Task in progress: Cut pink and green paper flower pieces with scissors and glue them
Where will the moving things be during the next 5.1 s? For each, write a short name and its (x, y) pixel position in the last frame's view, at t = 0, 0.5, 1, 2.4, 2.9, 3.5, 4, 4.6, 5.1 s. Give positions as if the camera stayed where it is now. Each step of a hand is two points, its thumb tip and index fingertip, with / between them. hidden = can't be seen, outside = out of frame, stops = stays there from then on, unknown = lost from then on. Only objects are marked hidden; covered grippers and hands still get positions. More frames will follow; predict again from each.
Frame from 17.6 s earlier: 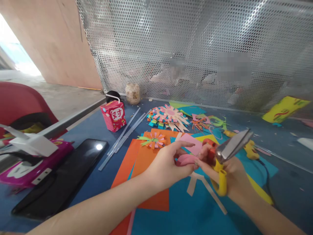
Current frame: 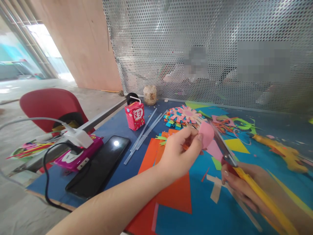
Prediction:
scissors with yellow and red handles: hidden hidden hidden hidden hidden (230, 132) (228, 143) (233, 145) (227, 149)
small rounded pink paper piece: (206, 134) (206, 133) (206, 133) (185, 122) (189, 124) (202, 136) (210, 146) (215, 145) (206, 147)
left hand: (202, 135)/(200, 146) (201, 133)/(199, 144) (201, 134)/(199, 145) (184, 122)/(184, 131) (187, 124)/(188, 132) (199, 144)/(200, 135) (210, 155)/(210, 143) (212, 155)/(216, 143) (205, 146)/(199, 132)

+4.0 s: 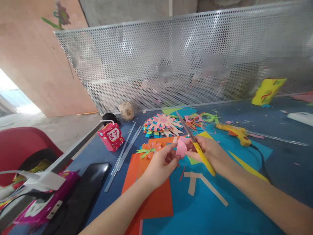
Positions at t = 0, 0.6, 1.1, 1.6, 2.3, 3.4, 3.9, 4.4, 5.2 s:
scissors with yellow and red handles: (194, 141) (194, 142) (191, 147) (198, 137) hidden (201, 152) (208, 148) (217, 142) hidden
small rounded pink paper piece: (181, 148) (182, 147) (176, 150) (179, 147) (183, 151) (184, 155) (189, 156) (187, 151) (188, 155)
left hand: (181, 156)/(181, 145) (181, 156)/(182, 145) (174, 150)/(170, 138) (180, 147)/(174, 142) (183, 151)/(175, 145) (176, 154)/(178, 147) (193, 165)/(184, 149) (187, 159)/(180, 148) (187, 159)/(182, 153)

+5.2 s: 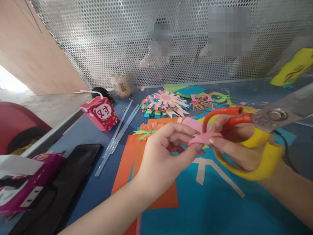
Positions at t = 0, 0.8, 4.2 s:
scissors with yellow and red handles: hidden (257, 110) (237, 122)
small rounded pink paper piece: (204, 139) (201, 137) (186, 130)
left hand: (202, 144)/(196, 137) (205, 144)/(191, 136) (197, 134)/(182, 124)

